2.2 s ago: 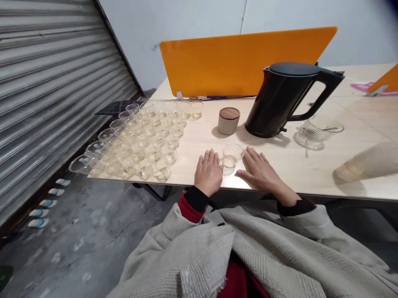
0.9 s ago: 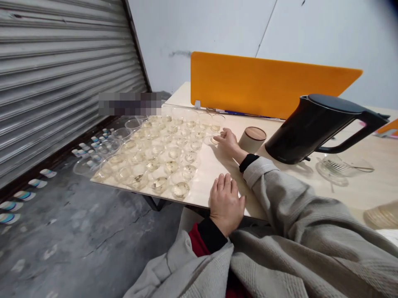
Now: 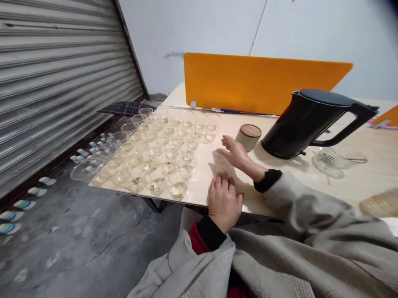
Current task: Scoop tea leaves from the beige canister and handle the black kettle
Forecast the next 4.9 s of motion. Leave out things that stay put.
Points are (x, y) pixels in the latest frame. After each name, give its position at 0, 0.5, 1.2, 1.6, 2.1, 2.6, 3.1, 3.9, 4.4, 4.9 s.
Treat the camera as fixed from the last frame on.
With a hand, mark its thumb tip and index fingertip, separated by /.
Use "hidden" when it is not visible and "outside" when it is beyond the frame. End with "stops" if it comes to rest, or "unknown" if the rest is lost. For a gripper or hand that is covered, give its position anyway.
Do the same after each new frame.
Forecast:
clear plastic cup: hidden hidden outside outside (285, 161) (253, 168) (257, 166) stops
beige tea canister: (248, 139) (248, 139) (248, 139) (248, 139) (248, 139) (248, 139) (248, 139) (291, 141) (260, 197) (257, 194)
round wooden lid: (251, 130) (251, 130) (251, 130) (251, 130) (251, 130) (251, 130) (251, 130) (319, 132) (274, 192) (270, 188)
left hand: (240, 193)/(232, 178) (237, 190)/(230, 176) (240, 189)/(232, 176) (239, 189)/(231, 176) (238, 190)/(230, 177) (239, 191)/(231, 177) (238, 191)/(231, 177) (244, 193)/(236, 173) (274, 217)/(256, 182) (267, 207)/(252, 176)
right hand: (217, 150)/(220, 138) outside outside outside (293, 165)/(285, 169) (256, 172)/(253, 177) (255, 137)/(259, 123) (289, 144)/(304, 113) (258, 202)/(265, 171) (254, 196)/(260, 169)

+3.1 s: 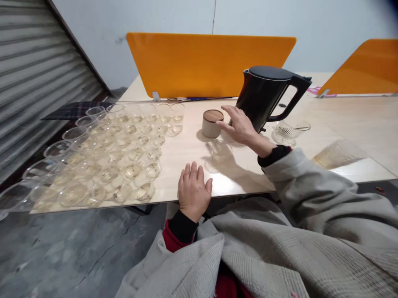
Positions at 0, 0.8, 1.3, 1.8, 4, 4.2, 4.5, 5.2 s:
beige tea canister: (211, 126) (241, 123) (225, 180) (224, 178) (227, 179) stops
round wooden lid: (213, 116) (258, 110) (232, 174) (227, 172) (263, 158) stops
long-handled gold spoon: (295, 129) (295, 129) (295, 129) (295, 129) hidden (282, 162) (248, 170) (253, 162)
left hand: (208, 178)/(201, 167) (213, 179)/(203, 162) (237, 196)/(220, 168) (233, 188)/(217, 162) (238, 192)/(217, 164) stops
right hand: (215, 123)/(218, 109) (238, 126)/(246, 92) (221, 186)/(224, 156) (217, 181)/(220, 155) unknown

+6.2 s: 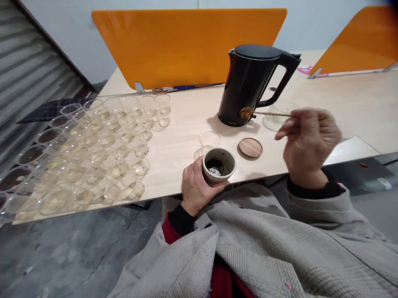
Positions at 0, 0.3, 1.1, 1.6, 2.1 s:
beige tea canister: (217, 167) (217, 168) (220, 170) (226, 171) (219, 177)
round wooden lid: (250, 148) (250, 148) (244, 148) (225, 161) (214, 173)
long-handled gold spoon: (277, 114) (300, 108) (281, 114) stops
left hand: (227, 181)/(206, 156) (227, 180)/(205, 156) (232, 183)/(208, 158) (239, 185)/(214, 160) (234, 180)/(215, 160)
right hand: (304, 110)/(295, 115) (305, 103)/(300, 108) (237, 153)/(241, 137) (235, 167)/(230, 142) (212, 187)/(207, 156)

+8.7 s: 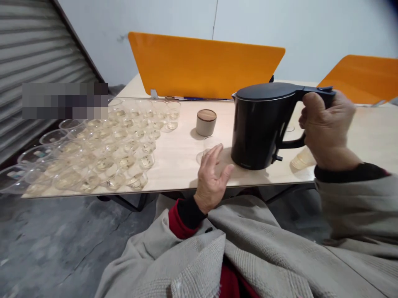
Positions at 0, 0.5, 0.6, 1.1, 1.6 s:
black electric kettle: (262, 126) (246, 107) stops
left hand: (233, 165)/(226, 146) (192, 156)/(190, 149) (191, 155)/(188, 148) (193, 157)/(190, 149) (194, 157)/(189, 147)
right hand: (303, 93)/(309, 105) (290, 82)/(284, 92) unknown

